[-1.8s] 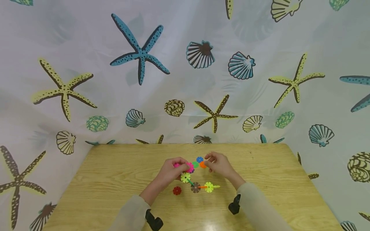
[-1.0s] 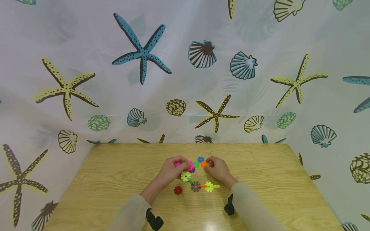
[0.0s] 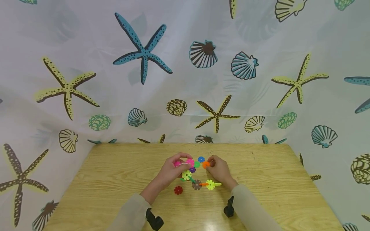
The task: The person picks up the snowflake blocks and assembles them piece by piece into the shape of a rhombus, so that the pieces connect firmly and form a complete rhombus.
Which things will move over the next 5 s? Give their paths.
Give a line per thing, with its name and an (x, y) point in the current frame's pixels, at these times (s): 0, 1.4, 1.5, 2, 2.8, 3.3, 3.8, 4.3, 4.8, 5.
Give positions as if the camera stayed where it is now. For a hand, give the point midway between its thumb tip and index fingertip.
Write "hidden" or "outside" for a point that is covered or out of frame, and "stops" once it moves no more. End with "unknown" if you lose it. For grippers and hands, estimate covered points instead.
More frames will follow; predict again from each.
orange snowflake block: (206, 165) (202, 163) (201, 163) (200, 164) (199, 165) (199, 166) (198, 165) (197, 166) stops
right hand: (195, 160) (191, 158) (191, 159) (191, 159) (189, 161) (188, 162) (189, 161) (188, 161) (193, 157) (193, 156)

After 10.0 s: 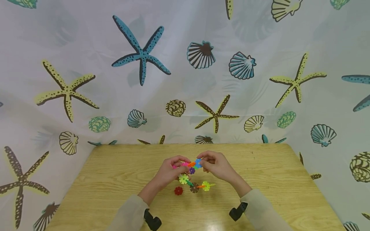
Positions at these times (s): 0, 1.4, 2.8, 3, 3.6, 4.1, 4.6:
orange snowflake block: (192, 164) (192, 166) (190, 168) (188, 167) (188, 168) stops
blue snowflake block: (198, 164) (197, 165) (195, 166) (194, 167) (192, 166) (190, 165) (189, 165)

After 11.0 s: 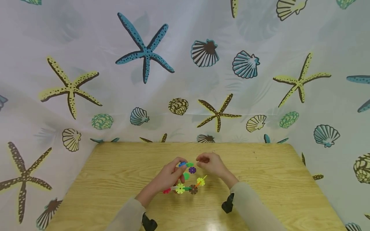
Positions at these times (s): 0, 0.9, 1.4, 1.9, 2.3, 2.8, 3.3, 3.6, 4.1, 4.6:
purple snowflake block: (193, 170) (192, 170) (194, 169) (197, 165) (198, 161) stops

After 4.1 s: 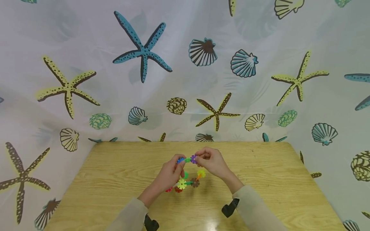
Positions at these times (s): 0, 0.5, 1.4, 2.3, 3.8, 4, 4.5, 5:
multicolored chain of snowflake blocks: (182, 183) (182, 183) (183, 183) (185, 180) stops

